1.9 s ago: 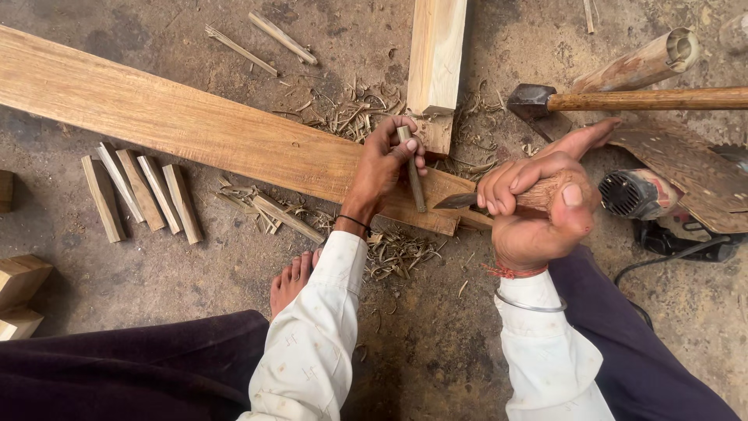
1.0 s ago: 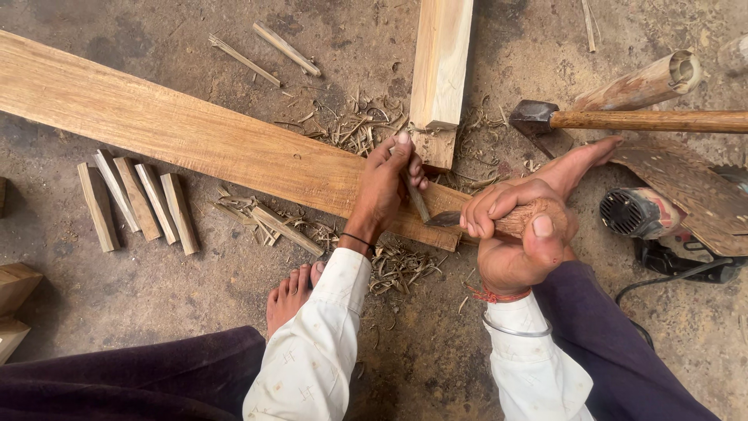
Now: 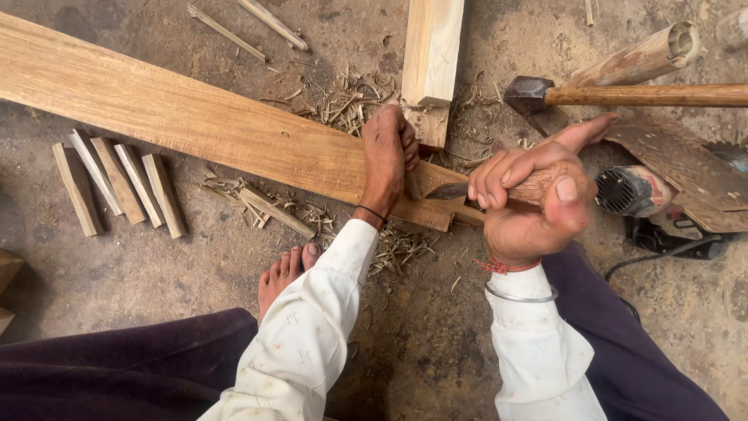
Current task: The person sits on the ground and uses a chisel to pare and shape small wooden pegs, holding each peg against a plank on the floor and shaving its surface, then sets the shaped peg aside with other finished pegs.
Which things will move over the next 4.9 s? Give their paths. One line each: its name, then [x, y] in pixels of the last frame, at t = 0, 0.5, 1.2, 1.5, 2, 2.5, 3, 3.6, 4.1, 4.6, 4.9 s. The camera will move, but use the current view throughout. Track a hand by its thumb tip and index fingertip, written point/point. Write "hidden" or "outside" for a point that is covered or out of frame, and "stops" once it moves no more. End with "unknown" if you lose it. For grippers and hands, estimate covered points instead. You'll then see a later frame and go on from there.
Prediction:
wooden-handled chisel: [491, 189] [479, 188] [474, 202] [494, 200] [495, 188] [490, 189] [487, 199] [492, 188] [525, 194] [530, 202] [503, 199]
rounded wooden peg: [410, 175] [410, 172] [409, 166] [409, 164] [417, 156] [418, 160] [418, 165] [415, 153] [425, 150] [429, 153] [420, 161]
left hand: [393, 101]/[396, 128] [397, 108]/[398, 130] [397, 93]/[402, 123] [389, 100]/[407, 114] [424, 109]/[421, 112] [411, 104]/[422, 109] [404, 103]/[417, 103] [420, 116]/[415, 113] [418, 114]/[420, 114] [421, 113]/[426, 110] [423, 116]/[426, 110]
right hand: [576, 188]/[517, 194] [543, 179]/[513, 126] [532, 207]/[486, 202] [564, 189]/[515, 185] [572, 180]/[521, 181] [568, 182]/[519, 181] [550, 191]/[503, 191] [568, 181]/[523, 138] [619, 190]/[539, 177] [595, 209]/[527, 199] [583, 187]/[527, 176]

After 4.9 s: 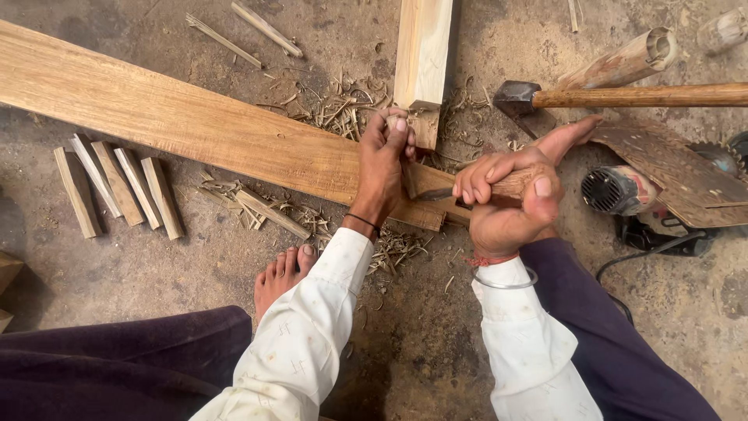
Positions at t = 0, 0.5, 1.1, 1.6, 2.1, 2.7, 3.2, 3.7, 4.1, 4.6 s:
wooden-handled chisel: [475, 191] [466, 193] [459, 187] [454, 198] [457, 196] [455, 198] [451, 214] [460, 215] [468, 226] [478, 236]
rounded wooden peg: [404, 161] [400, 157] [402, 149] [408, 156] [405, 159] [405, 161] [399, 163] [253, 29] outside outside
left hand: [406, 117]/[409, 112] [402, 116]/[400, 108] [421, 129]/[403, 107] [412, 122]/[414, 108] [410, 124]/[410, 110] [409, 120]/[411, 108] [392, 112]/[392, 103] [257, 51]/[241, 55] [317, 33]/[325, 34] outside
right hand: [546, 176]/[498, 169] [524, 185]/[486, 177] [527, 174]/[516, 117] [512, 191]/[476, 180] [524, 191]/[476, 174] [521, 189]/[480, 175] [495, 212]/[464, 197] [505, 215]/[475, 200] [517, 235]/[485, 216] [520, 246]/[490, 226]

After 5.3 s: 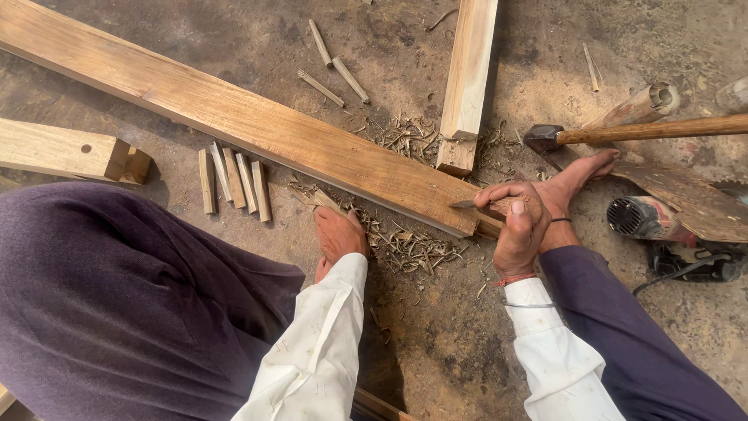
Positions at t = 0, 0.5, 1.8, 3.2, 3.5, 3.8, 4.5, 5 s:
wooden-handled chisel: [491, 206] [494, 205] [491, 182] [503, 107] [507, 107] [524, 114] [528, 114] [542, 123]
faceted wooden peg: [331, 206] [335, 167] [443, 158] [451, 154] stops
left hand: [352, 198]/[323, 199] [347, 160]/[341, 169] [433, 149]/[430, 137] [453, 135]/[461, 135] [456, 136]/[463, 134] [457, 141]/[464, 135] stops
right hand: [518, 202]/[498, 198] [523, 196]/[501, 193] [526, 179]/[503, 172] [561, 87]/[530, 114] [571, 88]/[532, 113] [586, 103]/[549, 121] [585, 105]/[545, 124] [607, 122]/[570, 133]

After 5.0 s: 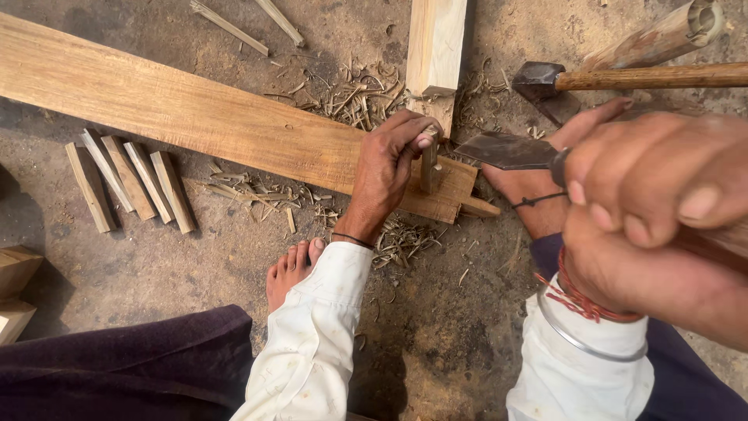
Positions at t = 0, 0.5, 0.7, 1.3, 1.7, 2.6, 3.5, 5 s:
wooden-handled chisel: [579, 172] [596, 166] [497, 152] [576, 154] [503, 174] [562, 167] [523, 151] [514, 169]
left hand: [430, 137]/[438, 126] [431, 137]/[439, 125] [420, 125]/[433, 111] [430, 129]/[438, 119] stops
right hand: [716, 206]/[626, 190] [732, 198]/[602, 181] [607, 133]/[537, 156] [608, 138]/[530, 157] [616, 181]/[538, 180] [699, 204]/[588, 184] [628, 152]/[553, 155] [626, 178]/[552, 174]

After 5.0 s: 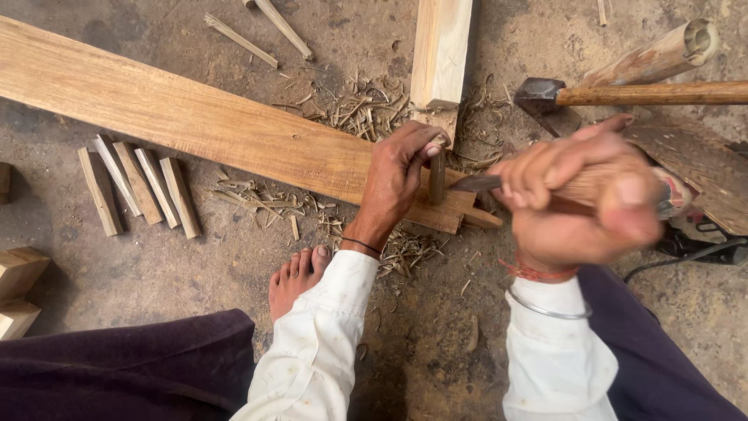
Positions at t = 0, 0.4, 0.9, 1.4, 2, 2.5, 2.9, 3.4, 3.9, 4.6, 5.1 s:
wooden-handled chisel: [520, 182] [495, 182] [498, 156] [531, 155] [601, 166] [521, 175] [507, 159] [502, 166] [497, 166] [515, 167] [578, 171]
faceted wooden peg: [437, 170] [436, 163] [429, 160] [435, 162] [438, 161] [442, 162] [434, 155] [441, 156] stops
left hand: [433, 142]/[440, 131] [434, 139]/[442, 125] [425, 130]/[433, 121] [432, 133]/[443, 121] [437, 138]/[445, 125] [439, 136]/[449, 120] [433, 124]/[443, 117] [440, 131]/[447, 119] [442, 128]/[449, 114] stops
right hand: [631, 194]/[558, 188] [574, 166]/[517, 165] [604, 142]/[532, 153] [647, 151]/[556, 163] [710, 196]/[599, 195] [639, 187]/[556, 172] [602, 143]/[535, 159] [595, 145]/[532, 160] [588, 161]/[519, 166] [602, 163]/[547, 142] [718, 190]/[601, 193]

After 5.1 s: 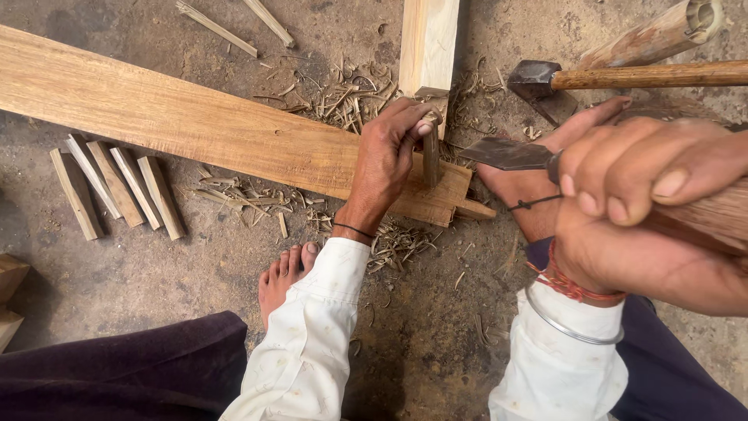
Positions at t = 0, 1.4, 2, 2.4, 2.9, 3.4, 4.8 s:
wooden-handled chisel: [573, 171] [488, 190] [478, 244] [499, 257] [470, 225] [449, 218] [461, 243]
faceted wooden peg: [431, 149] [420, 156] [408, 157] [416, 140] [426, 140] [428, 134] [436, 131]
left hand: [430, 125]/[437, 103] [427, 135]/[421, 113] [407, 177]/[394, 180] [423, 167]/[407, 164] [428, 177]/[419, 159] [423, 176]/[422, 163] [425, 176]/[427, 176]
right hand: [721, 192]/[597, 194] [567, 175]/[596, 87] [515, 280]/[496, 246] [509, 298]/[511, 271] [459, 265]/[480, 223] [445, 256]/[459, 217] [456, 275]/[471, 237]

